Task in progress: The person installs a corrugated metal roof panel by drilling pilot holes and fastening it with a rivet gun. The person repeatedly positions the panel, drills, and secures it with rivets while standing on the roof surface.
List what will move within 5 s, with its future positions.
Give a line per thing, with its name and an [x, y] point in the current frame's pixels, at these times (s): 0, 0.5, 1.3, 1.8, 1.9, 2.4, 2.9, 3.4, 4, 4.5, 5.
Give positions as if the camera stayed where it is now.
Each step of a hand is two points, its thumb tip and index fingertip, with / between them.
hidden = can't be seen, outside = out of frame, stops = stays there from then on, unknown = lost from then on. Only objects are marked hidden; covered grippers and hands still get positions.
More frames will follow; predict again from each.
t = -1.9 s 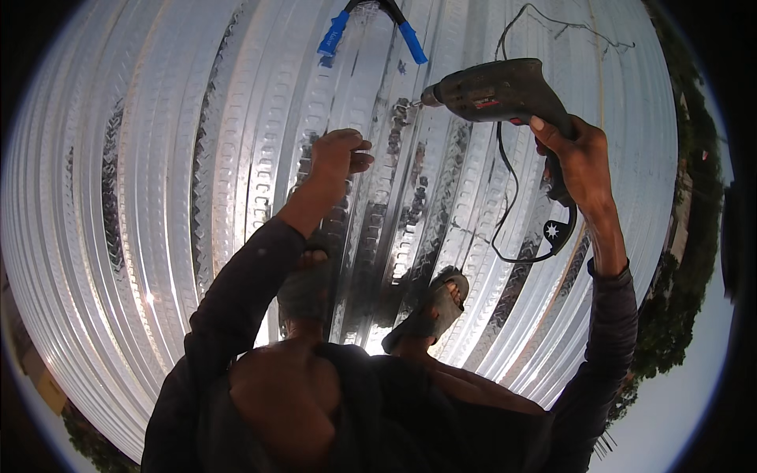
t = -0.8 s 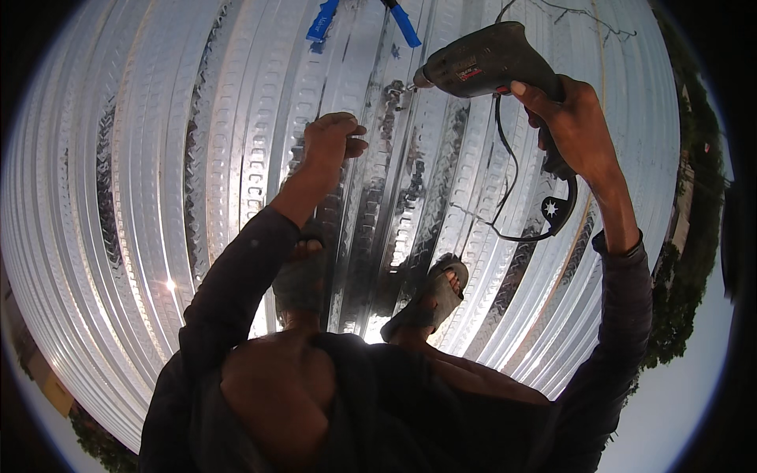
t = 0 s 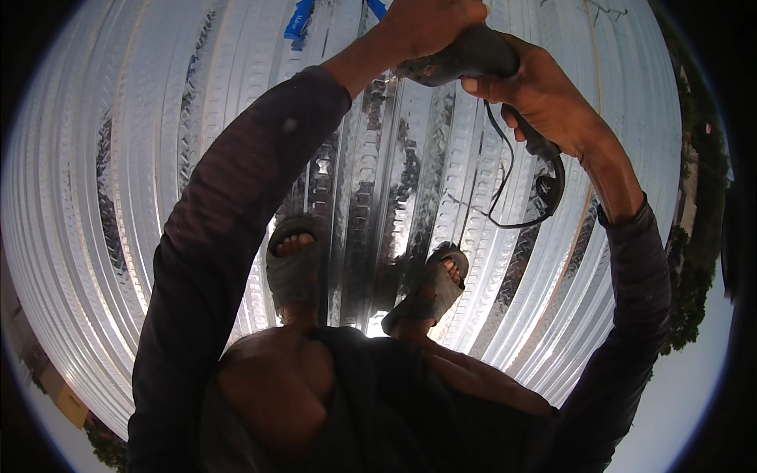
black corded electric drill: [467, 57] [446, 38] [625, 176] [577, 97] [538, 47] outside [402, 14] [391, 19] [452, 27] [610, 129] [614, 202]
left hand: [472, 7]/[455, 22] outside [375, 81]/[383, 72] [389, 77]/[398, 72] [381, 68]/[385, 63] [410, 26]/[416, 37] [395, 33]/[406, 36] [388, 21]/[402, 36] [414, 37]/[417, 37] [381, 77]/[382, 71] [400, 39]/[388, 34]
right hand: [461, 85]/[476, 61] [469, 73]/[482, 53] [643, 227]/[624, 225] [604, 151]/[592, 143] [566, 103]/[556, 97] [484, 48]/[493, 47] [456, 49]/[470, 30] [440, 78]/[447, 16] [480, 75]/[493, 25] [633, 187]/[641, 167] [627, 245]/[626, 237]

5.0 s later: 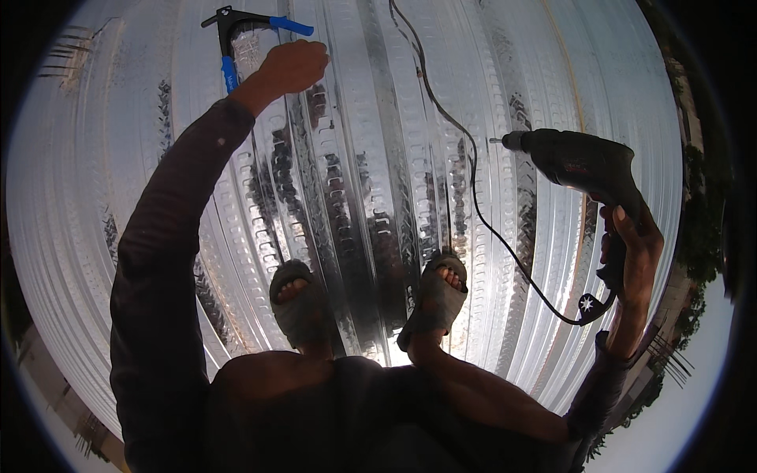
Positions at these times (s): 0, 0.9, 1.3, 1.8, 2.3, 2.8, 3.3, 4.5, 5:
black corded electric drill: [583, 163] [567, 194] [524, 202] [503, 205] [503, 208] [431, 206] stops
left hand: [322, 69]/[311, 68] [334, 153]/[329, 150] [241, 84]/[241, 72] [241, 77]/[236, 71] [246, 81]/[237, 71] [266, 62]/[259, 59] [240, 96]/[237, 89] [282, 147]/[281, 143] [286, 153]/[284, 147]
right hand: [617, 204]/[617, 192] [590, 229]/[571, 221] [550, 247]/[539, 234] [516, 252]/[507, 242] [516, 243]/[523, 246] [453, 185]/[462, 170] [394, 167]/[400, 148] [344, 105]/[345, 100] [318, 43]/[312, 23]

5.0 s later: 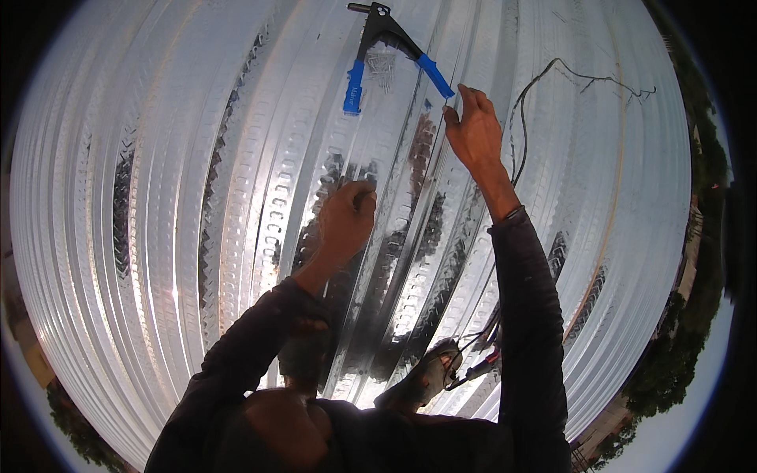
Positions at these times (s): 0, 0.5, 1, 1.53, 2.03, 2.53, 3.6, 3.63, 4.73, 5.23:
blue-handled rivet gun: [384, 33] [382, 34] [469, 217] [457, 212] [454, 209] [443, 209] [435, 212] [437, 213] [431, 213] [428, 210]
left hand: [369, 196]/[367, 186] [370, 196]/[369, 189] [416, 199]/[414, 192] [434, 179]/[437, 175] [433, 180]/[436, 177] [428, 182]/[428, 177] [415, 242]/[433, 257] [417, 243]/[435, 257] [421, 240]/[436, 257] [413, 237]/[435, 256]
right hand: [454, 109]/[460, 86] [414, 69]/[421, 62] [499, 274]/[508, 238] [480, 256]/[488, 226] [479, 254]/[486, 218] [469, 248]/[471, 215] [434, 226]/[452, 232] [435, 227]/[452, 233] [439, 234]/[453, 236] [424, 230]/[443, 232]

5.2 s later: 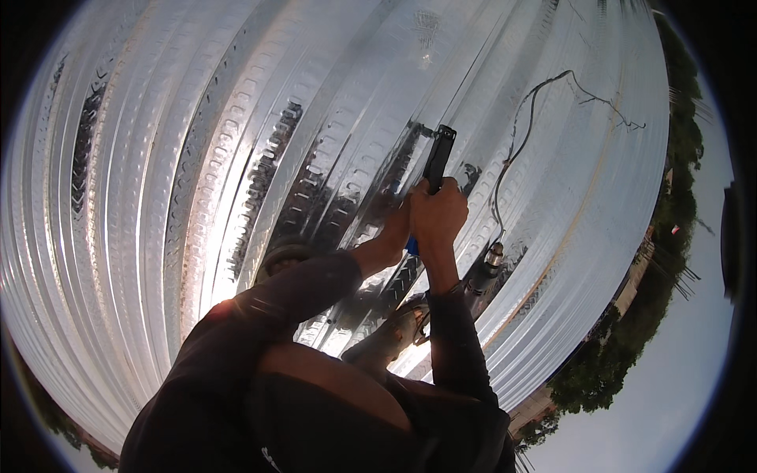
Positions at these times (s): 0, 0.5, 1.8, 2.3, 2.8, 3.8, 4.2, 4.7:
black corded electric drill: [479, 290] [479, 290] [479, 290] [479, 290] [479, 290] [471, 404] [380, 404] [363, 388]
blue-handled rivet gun: [435, 166] [435, 166] [453, 227] [448, 207] stops
left hand: [405, 190]/[420, 212] [410, 232]/[419, 218] [427, 44]/[434, 24] [338, 154]/[350, 136] [314, 231]/[324, 208] [312, 351]/[312, 340] [319, 371]/[322, 365] [313, 365]/[314, 357]
right hand: [425, 184]/[439, 190] [402, 180]/[413, 180] [455, 254]/[447, 256] [460, 226]/[463, 218] [440, 324]/[444, 320] [466, 425]/[476, 410] [401, 424]/[425, 405] [386, 408]/[407, 391]

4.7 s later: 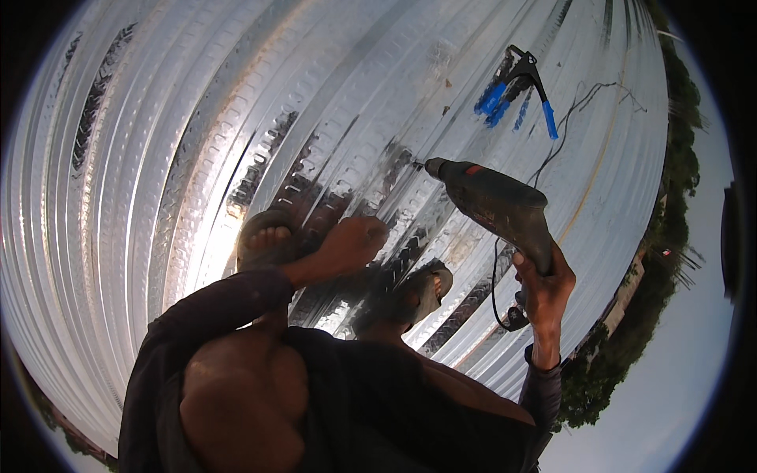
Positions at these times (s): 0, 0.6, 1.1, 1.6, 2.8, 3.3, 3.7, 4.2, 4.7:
black corded electric drill: [499, 205] [497, 203] [489, 204] [496, 199] [563, 281] [515, 258] [501, 245] [497, 246] [502, 242]
left hand: [382, 239]/[381, 233] [381, 233]/[380, 227] [502, 252]/[499, 191] [510, 252]/[510, 192] [388, 164]/[389, 156] [438, 164]/[429, 157] [400, 85]/[401, 79] [416, 73]/[401, 70] [390, 63]/[378, 59]
right hand: [516, 257]/[534, 234] [516, 259]/[535, 229] [494, 268]/[516, 207] [507, 269]/[523, 217] [558, 317]/[550, 298] [508, 294]/[502, 278] [487, 287]/[483, 271] [482, 282]/[471, 267] [490, 286]/[478, 281]

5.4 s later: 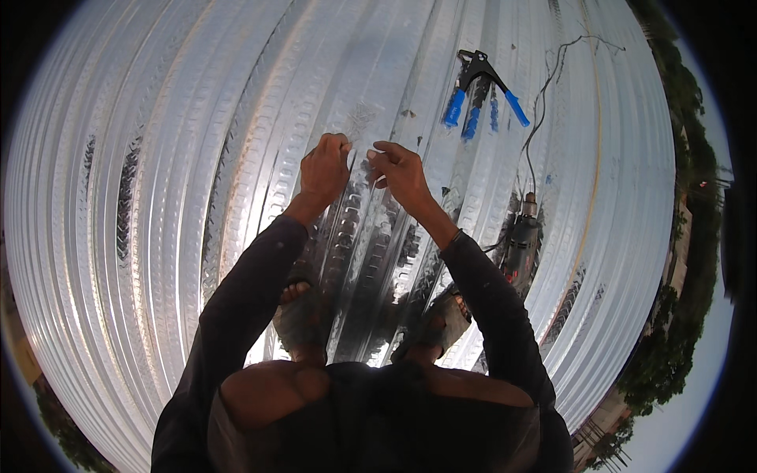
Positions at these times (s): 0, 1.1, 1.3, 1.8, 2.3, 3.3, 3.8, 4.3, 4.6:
blue-handled rivet gun: [480, 72] [480, 72] [480, 72] [480, 72] [480, 72] [467, 205] [443, 227] stops
left hand: [347, 146]/[343, 142] [358, 229]/[357, 223] [359, 227]/[358, 220] [356, 224]/[356, 216] [353, 223]/[354, 217] [426, 234]/[442, 249] [410, 198]/[424, 213] [412, 201]/[422, 204] [413, 202]/[425, 209]
right hand: [373, 155]/[373, 152] [421, 208]/[421, 204] [424, 211]/[421, 204] [415, 213]/[415, 209] [423, 189]/[429, 172] [502, 236]/[489, 235] [458, 259]/[455, 256] [451, 254]/[448, 257] [448, 252]/[447, 259]

